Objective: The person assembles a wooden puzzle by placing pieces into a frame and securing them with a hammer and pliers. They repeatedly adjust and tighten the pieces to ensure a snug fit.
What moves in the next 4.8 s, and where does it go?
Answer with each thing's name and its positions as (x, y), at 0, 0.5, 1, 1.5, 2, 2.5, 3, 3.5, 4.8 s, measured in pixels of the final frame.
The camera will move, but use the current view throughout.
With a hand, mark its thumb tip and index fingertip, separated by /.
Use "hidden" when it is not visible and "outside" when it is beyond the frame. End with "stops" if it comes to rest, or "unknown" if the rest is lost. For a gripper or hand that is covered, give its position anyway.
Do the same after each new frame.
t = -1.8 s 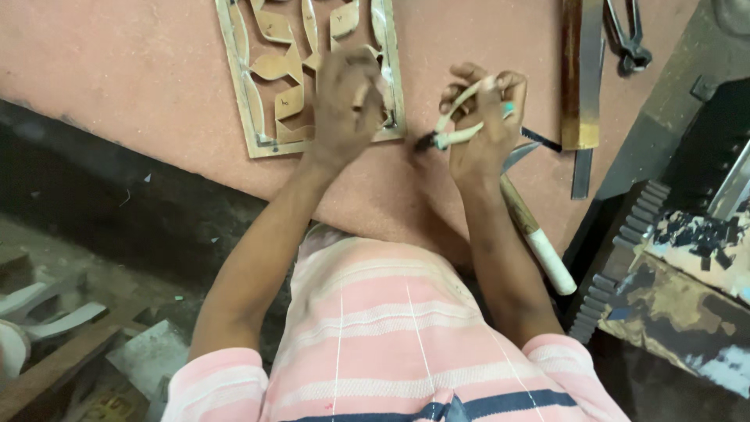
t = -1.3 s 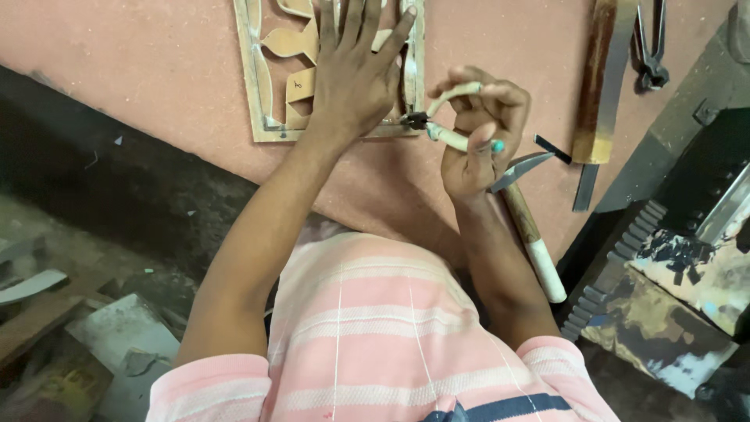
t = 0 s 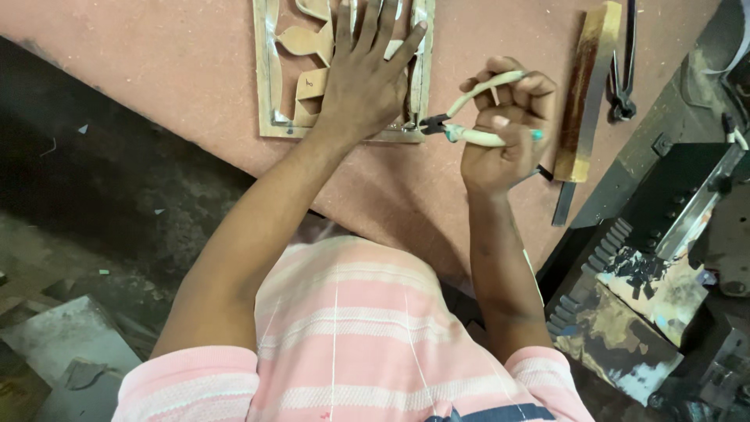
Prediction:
square wooden puzzle frame: (343, 49) (340, 47) (336, 49) (337, 50) (341, 50) (340, 43) (401, 44) (374, 48) (359, 45)
white-handled pliers: (471, 117) (453, 123) (559, 107) (456, 125) (486, 118) (500, 134) (523, 131) (501, 132) (470, 129)
left hand: (397, 68)/(420, 19) (397, 65)/(417, 21) (398, 70)/(416, 24) (391, 69)/(413, 21) (397, 74)/(417, 28) (407, 78)/(416, 55) (443, 134)/(445, 129) (403, 90)/(427, 59) (393, 89)/(410, 58)
right hand: (498, 119)/(521, 86) (472, 119)/(495, 103) (620, 105)/(648, 90) (477, 130)/(502, 108) (541, 103)/(546, 101) (528, 125)/(543, 99) (532, 137)/(559, 94) (502, 151)/(523, 102) (484, 142)/(512, 92)

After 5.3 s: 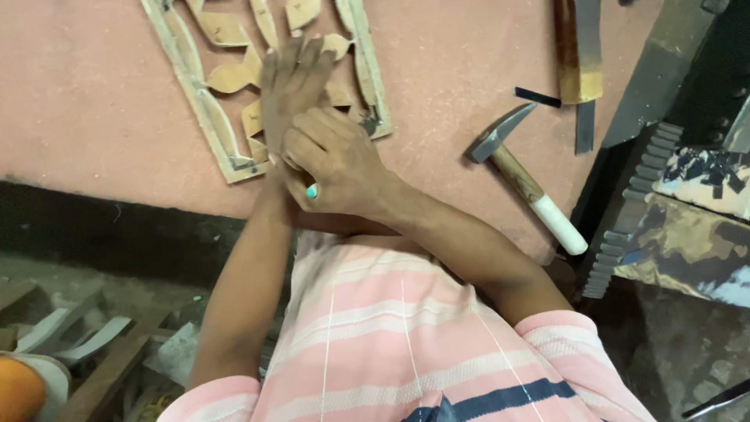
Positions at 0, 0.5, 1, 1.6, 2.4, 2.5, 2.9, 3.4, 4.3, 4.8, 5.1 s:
square wooden puzzle frame: (272, 68) (268, 73) (267, 52) (255, 84) (252, 84) (252, 84) (248, 90) (268, 77) (276, 80) (226, 100) (212, 91)
white-handled pliers: (312, 188) (409, 135) (480, 192) (461, 130) (387, 115) (388, 117) (389, 114) (316, 179) (448, 62) (453, 35) (453, 35)
hammer with white grip: (530, 191) (530, 191) (530, 191) (530, 191) (530, 191) (530, 191) (530, 191) (530, 191) (530, 191) (505, 167) (503, 154)
left hand: (325, 88)/(328, 54) (311, 96)/(320, 64) (385, 90)/(338, 16) (319, 173)/(315, 126) (355, 143)/(310, 75) (355, 144)/(311, 75) (353, 146)/(309, 76) (362, 125)/(332, 62) (364, 142)/(332, 75) (201, 217)/(168, 206) (208, 192)/(188, 187)
right hand: (287, 155)/(303, 157) (392, 123)/(423, 117) (472, 180)/(500, 185) (542, 121)/(505, 109) (411, 108)/(407, 96) (410, 107)/(411, 97) (404, 96)/(411, 92) (285, 180)/(291, 145) (438, 57)/(444, 31) (468, 160)/(483, 145) (468, 160)/(481, 138)

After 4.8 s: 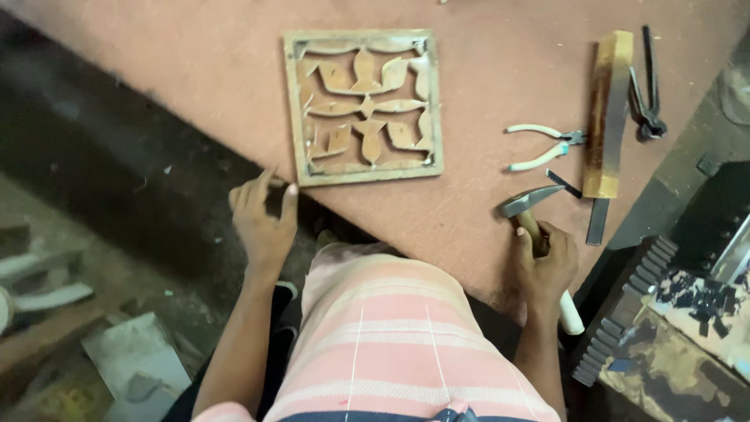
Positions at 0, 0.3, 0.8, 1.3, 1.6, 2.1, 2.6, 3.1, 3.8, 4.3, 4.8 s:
square wooden puzzle frame: (364, 108) (358, 98) (359, 96) (368, 112) (366, 108) (368, 111) (360, 107) (352, 127) (297, 107) (300, 97) (296, 104)
hammer with white grip: (544, 252) (546, 239) (511, 209) (417, 207) (418, 205) (490, 151) (393, 110) (523, 225) (531, 229) (545, 213) (540, 222)
left hand: (294, 188)/(276, 167) (305, 171)/(293, 160) (313, 173)/(304, 168) (333, 186)/(340, 191) (331, 187)/(337, 194) (334, 191)/(339, 195) (330, 190)/(332, 197) (265, 187)/(276, 184) (300, 182)/(303, 186) (332, 190)/(308, 183) (236, 169)/(248, 160)
right hand: (521, 231)/(538, 222) (520, 231)/(537, 217) (461, 234)/(464, 211) (390, 217)/(384, 187) (394, 219)/(390, 190) (394, 171)/(394, 175) (335, 138)/(355, 142) (487, 228)/(501, 223) (504, 225)/(522, 215) (514, 214)/(533, 206) (513, 221)/(532, 214)

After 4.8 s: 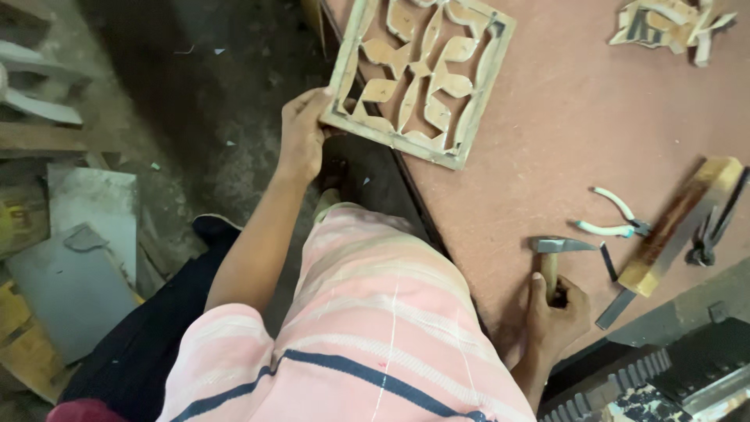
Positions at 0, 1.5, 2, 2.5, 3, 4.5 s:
square wooden puzzle frame: (420, 70) (404, 48) (440, 40) (457, 25) (450, 23) (454, 167)
hammer with white grip: (547, 288) (538, 282) (553, 214) (490, 174) (486, 166) (560, 151)
left hand: (330, 98)/(341, 95) (322, 95)/(306, 81) (386, 75)/(379, 50) (401, 88)/(394, 55) (394, 97)/(387, 61) (396, 163)/(381, 175)
right hand: (537, 277)/(555, 279) (526, 279)/(546, 281) (540, 230)/(551, 195) (469, 194)/(508, 110) (476, 190)/(502, 118) (551, 115)/(558, 131)

